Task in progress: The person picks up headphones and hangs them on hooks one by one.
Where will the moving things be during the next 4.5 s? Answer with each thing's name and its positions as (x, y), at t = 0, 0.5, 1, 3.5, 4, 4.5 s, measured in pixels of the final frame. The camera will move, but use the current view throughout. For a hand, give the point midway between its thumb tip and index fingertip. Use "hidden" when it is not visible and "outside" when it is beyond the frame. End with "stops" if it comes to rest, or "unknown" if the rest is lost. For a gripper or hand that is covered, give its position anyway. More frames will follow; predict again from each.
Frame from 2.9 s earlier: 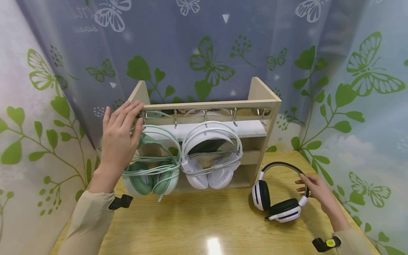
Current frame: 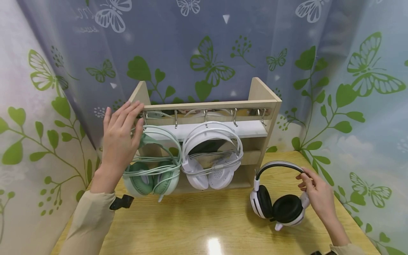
black and white headphones: (279, 196) (279, 191) (279, 188) (282, 162) (279, 157) (276, 155)
right hand: (295, 168) (296, 163) (296, 160) (300, 131) (295, 126) (290, 124)

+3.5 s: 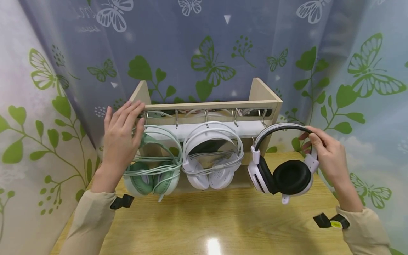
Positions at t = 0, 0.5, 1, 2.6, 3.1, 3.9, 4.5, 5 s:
black and white headphones: (282, 162) (279, 158) (276, 155) (272, 154) stops
right hand: (301, 131) (295, 126) (291, 124) (283, 125) (284, 125) (287, 128) (292, 132) (298, 136)

